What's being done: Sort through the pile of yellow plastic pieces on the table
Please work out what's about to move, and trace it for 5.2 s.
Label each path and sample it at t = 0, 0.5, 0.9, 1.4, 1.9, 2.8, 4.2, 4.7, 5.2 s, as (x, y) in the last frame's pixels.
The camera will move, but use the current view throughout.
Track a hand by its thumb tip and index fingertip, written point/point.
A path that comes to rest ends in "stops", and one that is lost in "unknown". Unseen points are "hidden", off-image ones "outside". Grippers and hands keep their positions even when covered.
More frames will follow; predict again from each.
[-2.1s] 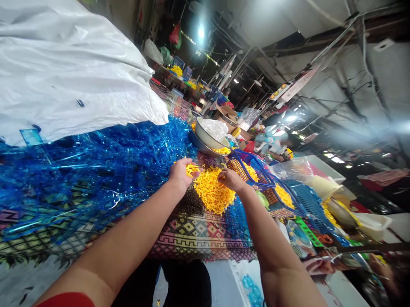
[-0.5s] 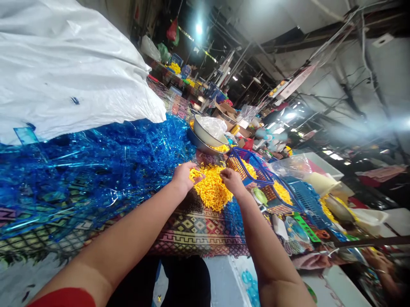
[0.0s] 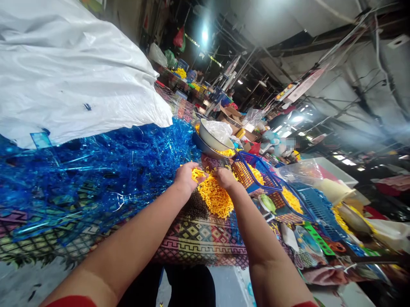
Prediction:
handful of yellow plastic pieces: (198, 175) (203, 182) (206, 183) (206, 183) (208, 186) (211, 190) stops
left hand: (198, 164)/(196, 165) (204, 171)/(202, 171) (208, 172)/(208, 173) (207, 170)/(212, 171) (206, 170)/(214, 174) (209, 173)/(216, 178) (210, 176)/(216, 181) (209, 176)/(217, 180) (214, 179)/(220, 182)
right hand: (217, 177)/(213, 178) (229, 178)/(230, 177) (228, 171)/(226, 170) (232, 184)/(229, 186) (230, 180)/(232, 184) (223, 190)/(220, 188) (213, 189)/(210, 193) (226, 181)/(225, 182) (217, 179)/(211, 175)

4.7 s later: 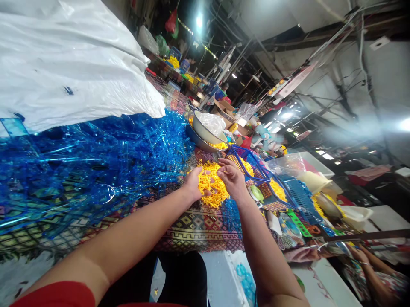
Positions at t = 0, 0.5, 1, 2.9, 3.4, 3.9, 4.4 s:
handful of yellow plastic pieces: (204, 182) (206, 184) (207, 185) hidden hidden hidden (220, 197)
left hand: (202, 168)/(210, 172) (207, 171)/(213, 174) (211, 173)/(213, 178) (235, 198)/(220, 186) (247, 230)/(242, 215) (230, 191)/(231, 187) (215, 174)/(219, 169)
right hand: (219, 172)/(218, 173) (211, 171)/(204, 167) (212, 163)/(199, 169) (234, 191)/(216, 188) (210, 190)/(207, 188) (225, 188)/(219, 182) (233, 192)/(226, 186)

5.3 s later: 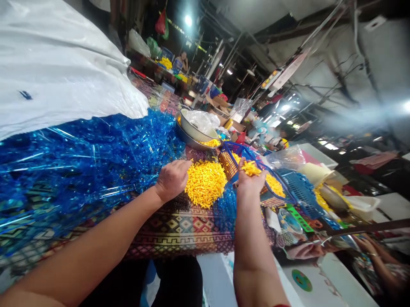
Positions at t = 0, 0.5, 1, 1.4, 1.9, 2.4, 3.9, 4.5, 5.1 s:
left hand: (185, 172)/(193, 164) (173, 157)/(180, 151) (167, 154)/(170, 148) (168, 155)/(171, 149) (170, 158)/(174, 152) (176, 164)/(179, 159) (172, 163)/(173, 157) (176, 165)/(176, 160) (172, 159)/(172, 159)
right hand: (262, 170)/(256, 164) (248, 167)/(245, 168) (196, 167)/(194, 169) (184, 161)/(186, 161) (201, 169)/(200, 168) (204, 191)/(204, 179) (206, 175)/(203, 172) (198, 175)/(197, 178) (188, 165)/(187, 163)

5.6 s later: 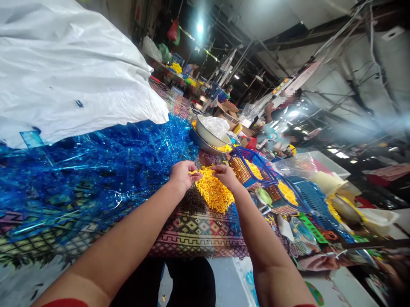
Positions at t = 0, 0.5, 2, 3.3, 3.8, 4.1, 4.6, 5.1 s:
handful of yellow plastic pieces: (193, 173) (188, 168) (186, 168) (195, 176) (197, 179) (198, 182) (201, 186) (199, 180)
left hand: (194, 165)/(194, 164) (191, 160)/(190, 158) (187, 159)/(186, 156) (197, 169)/(196, 167) (200, 172)/(200, 170) (202, 174)/(201, 172) (206, 176)/(205, 175) (201, 172)/(200, 171)
right hand: (213, 174)/(211, 170) (203, 169)/(203, 169) (214, 183)/(211, 175) (221, 182)/(220, 180) (227, 183)/(223, 181) (220, 188)/(217, 182) (223, 181)/(222, 177) (217, 183)/(216, 183)

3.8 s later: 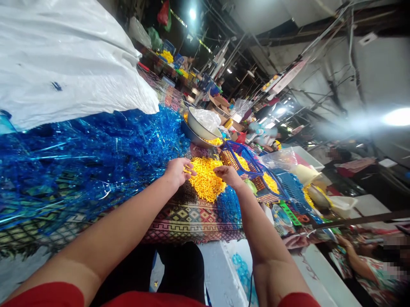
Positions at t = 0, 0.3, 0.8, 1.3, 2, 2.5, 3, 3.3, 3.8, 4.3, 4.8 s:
handful of yellow plastic pieces: (188, 170) (189, 172) (192, 177) (190, 171) (188, 169) (191, 172) (183, 161) (183, 163) (189, 170) (185, 164) (184, 163)
left hand: (191, 163)/(190, 161) (193, 165)/(192, 163) (196, 167)/(196, 167) (192, 163)/(191, 162) (190, 160)/(190, 158) (193, 163)/(193, 164) (181, 148)/(185, 152) (183, 151)/(185, 154) (192, 162)/(192, 162) (187, 157)/(187, 157) (186, 156)/(186, 155)
right hand: (217, 174)/(213, 172) (210, 179)/(207, 173) (213, 172)/(212, 169) (208, 174)/(206, 175) (206, 178)/(205, 180) (210, 172)/(209, 171) (203, 174)/(199, 172) (208, 173)/(206, 173) (213, 180)/(210, 178) (205, 179)/(204, 172) (212, 173)/(212, 170)

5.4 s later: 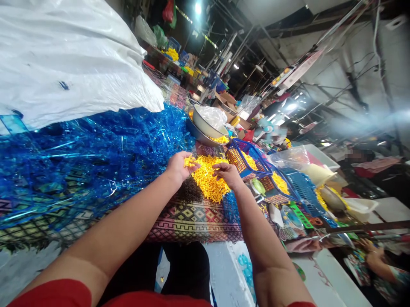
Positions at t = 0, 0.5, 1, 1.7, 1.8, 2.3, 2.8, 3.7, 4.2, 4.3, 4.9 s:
right hand: (215, 171)/(214, 168) (208, 172)/(205, 169) (209, 171)/(208, 172) (198, 155)/(197, 155) (196, 158)/(196, 158) (217, 166)/(217, 167) (213, 173)/(208, 167) (213, 169)/(213, 168) (220, 169)/(217, 167) (221, 168)/(218, 168) (216, 167)/(219, 167)

